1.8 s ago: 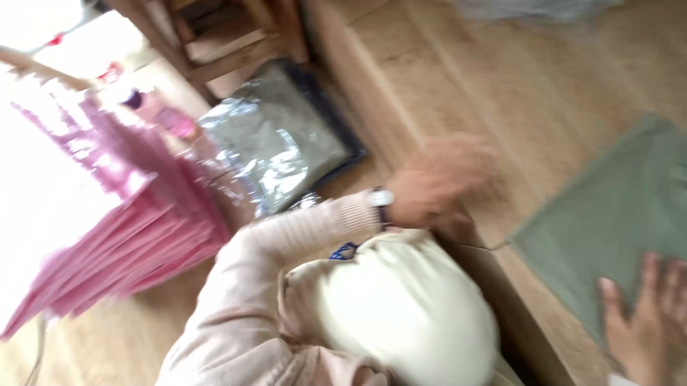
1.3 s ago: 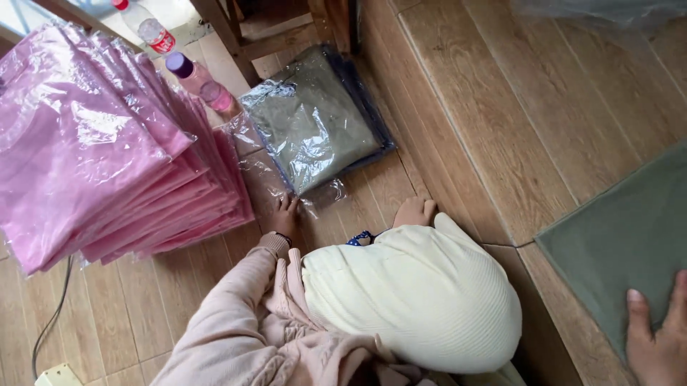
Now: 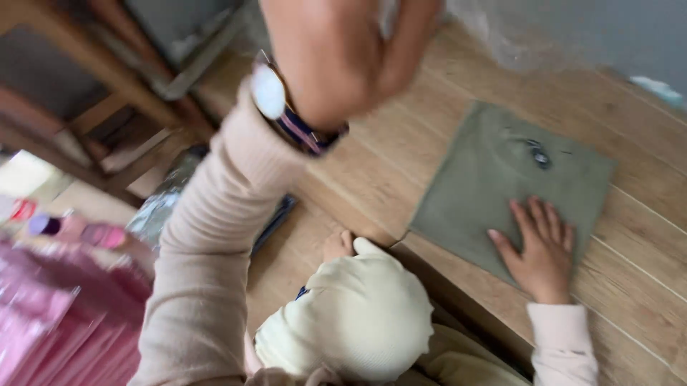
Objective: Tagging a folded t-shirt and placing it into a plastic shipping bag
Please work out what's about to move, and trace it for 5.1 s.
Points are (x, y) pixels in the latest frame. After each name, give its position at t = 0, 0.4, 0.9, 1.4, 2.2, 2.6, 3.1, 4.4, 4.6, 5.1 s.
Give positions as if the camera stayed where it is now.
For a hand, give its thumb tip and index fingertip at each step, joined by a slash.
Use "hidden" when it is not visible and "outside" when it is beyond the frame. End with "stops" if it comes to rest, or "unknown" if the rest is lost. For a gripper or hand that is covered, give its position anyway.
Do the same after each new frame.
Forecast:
clear plastic bag with seal strip: (505, 27) (453, 96) (476, 131) (532, 167) (527, 175) (510, 186) (520, 185) (498, 168) (470, 157) (470, 157)
left hand: (460, 9)/(457, 6) (473, 188)/(484, 174) (460, 195)/(467, 166) (443, 218)/(467, 189) (550, 220)/(578, 198) (560, 218)/(575, 197) (509, 206)/(528, 168) (353, 26)/(355, 17) (354, 21)/(355, 21) (344, 15)/(345, 8)
right hand: (492, 236)/(514, 203) (553, 222)/(557, 194) (546, 206)/(564, 180) (562, 269)/(582, 249) (555, 264)/(584, 249) (550, 285)/(562, 272) (529, 241)/(558, 215) (562, 207)/(558, 193) (627, 135)/(617, 125) outside

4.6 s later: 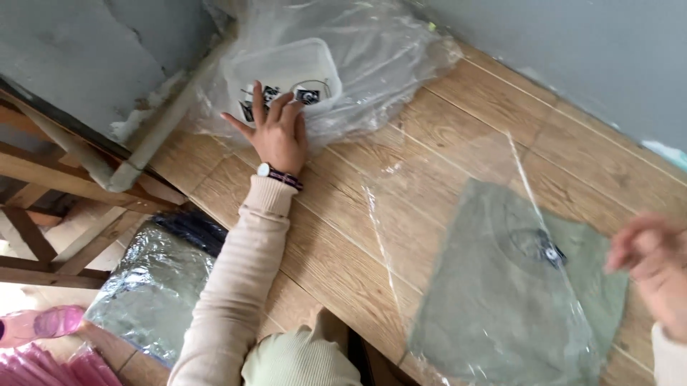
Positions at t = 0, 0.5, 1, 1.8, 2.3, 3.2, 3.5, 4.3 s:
clear plastic bag: hidden (345, 49) (363, 34) (531, 285) (573, 312) (453, 227) stops
clear plastic bag: hidden hidden hidden hidden hidden hidden (362, 63) (402, 40)
left hand: (302, 107)/(302, 107) (286, 103)/(287, 97) (280, 106)/(280, 100) (356, 153)/(364, 128) (448, 368)/(444, 333) (350, 169)/(343, 132) (296, 97)/(286, 88) (288, 92)/(279, 91)
right hand: (640, 242)/(627, 226) (412, 51)/(405, 27) (471, 1)/outside outside (653, 292)/outside (441, 108)/(448, 87) (393, 78)/(401, 72) (488, 49)/(498, 38)

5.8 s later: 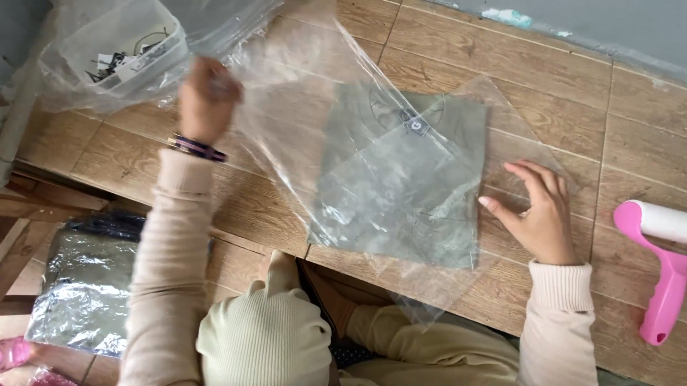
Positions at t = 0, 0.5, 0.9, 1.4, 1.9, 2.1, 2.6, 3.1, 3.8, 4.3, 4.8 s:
clear plastic bag with seal strip: (322, 134) (260, 96) (203, 62) (120, 11) (120, 11) (120, 11) outside outside hidden hidden hidden
clear plastic bag: (333, 129) (270, 90) (213, 56) (135, 9) (135, 9) (135, 9) outside outside hidden hidden hidden
clear plastic bag: (445, 198) (436, 191) (411, 182) (383, 170) (405, 167) stops
clear plastic bag: hidden hidden hidden hidden hidden hidden hidden outside outside (407, 18) (442, 183)
right hand: (479, 202)/(505, 163) (454, 202)/(452, 171) (423, 191)/(387, 191) (421, 183)/(422, 152) (454, 187)/(454, 161) (454, 174)/(455, 151) (316, 35)/(306, 11) outside outside (505, 4)/outside (501, 122)/(515, 94)

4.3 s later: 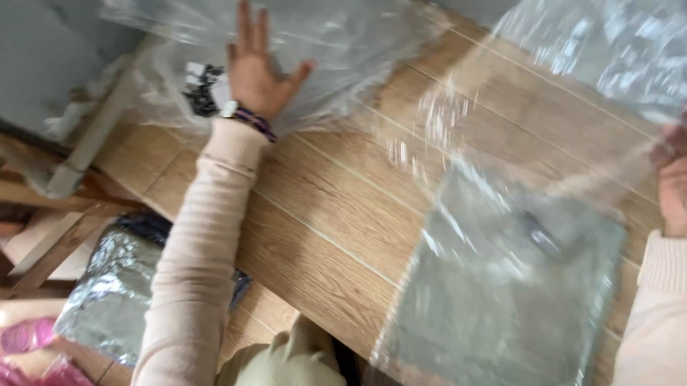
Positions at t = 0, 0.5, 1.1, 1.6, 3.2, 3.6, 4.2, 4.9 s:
clear plastic bag: (499, 295) (499, 295) (499, 295) (499, 295) (499, 295) (499, 295) (499, 295) (540, 313)
clear plastic bag: (542, 113) (548, 333) (521, 343) (512, 343) (487, 246) hidden hidden (252, 38)
left hand: (311, 63)/(262, 13) (242, 61)/(243, 40) (490, 196)/(481, 166) (481, 201)/(479, 199) (409, 123)/(403, 122) unknown
right hand: outside (643, 289)/(673, 261) (646, 297)/(655, 273) (638, 303)/(652, 301) (569, 354)/(583, 322) (564, 362)/(591, 334) (560, 351)/(593, 324) (627, 366)/(665, 359)

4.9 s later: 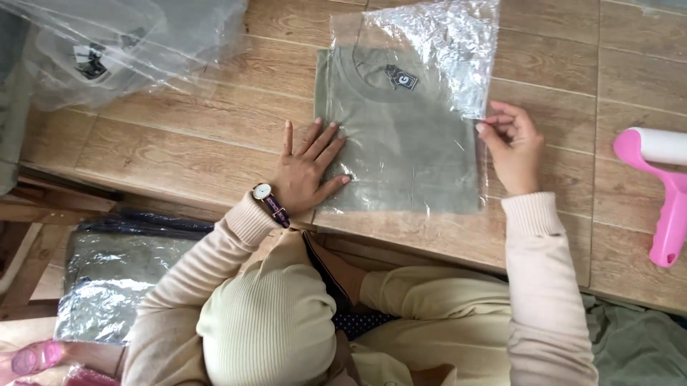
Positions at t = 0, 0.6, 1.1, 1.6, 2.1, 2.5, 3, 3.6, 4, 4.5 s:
folded olive green t-shirt: (399, 131) (399, 131) (399, 131) (399, 131) (403, 128) (416, 131) (431, 103) (447, 162) (446, 156) (454, 161)
clear plastic bag: (408, 118) (403, 163) (389, 192) (404, 253) (403, 228) stops
left hand: (350, 180)/(345, 137) (314, 254)/(324, 215) (289, 257)/(303, 225) (339, 202)/(341, 174) (332, 72)/(315, 57) (353, 62)/(336, 43) (359, 31)/(358, 9) (361, 230)/(368, 221) (375, 219)/(370, 211) (415, 209)/(394, 157)
right hand: (478, 127)/(493, 104) (473, 249)/(482, 192) (480, 273)/(472, 253) (448, 368)/(433, 346) (483, 96)/(498, 83) (470, 69)/(493, 54) (514, 39)/outside (540, 237)/(529, 219) (518, 187)/(546, 175) (503, 180)/(513, 134)

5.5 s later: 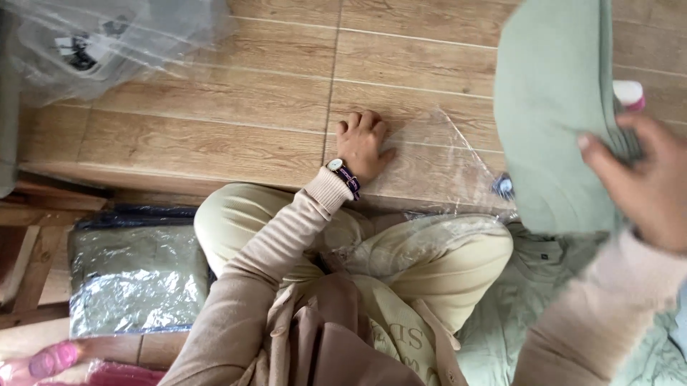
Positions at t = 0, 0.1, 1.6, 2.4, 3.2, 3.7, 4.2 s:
folded olive green t-shirt: (558, 118) (563, 162) (541, 255) (463, 172) (478, 176) (505, 177) (451, 181)
clear plastic bag: (424, 198) (422, 187) (326, 61) (325, 58) (322, 48) (325, 51) (340, 70)
left hand: (391, 151)/(386, 125) (386, 141)/(386, 129) (386, 136)/(380, 110) (379, 124)/(375, 117) (369, 99)/(368, 95) (377, 109)/(376, 105) (377, 113)/(380, 109)
right hand: (587, 146)/(611, 126) (593, 207)/(610, 192) (571, 298)/(585, 287) (521, 223)/(522, 203) (511, 181)/(525, 170) (521, 207)/(527, 186) (487, 204)/(482, 175)

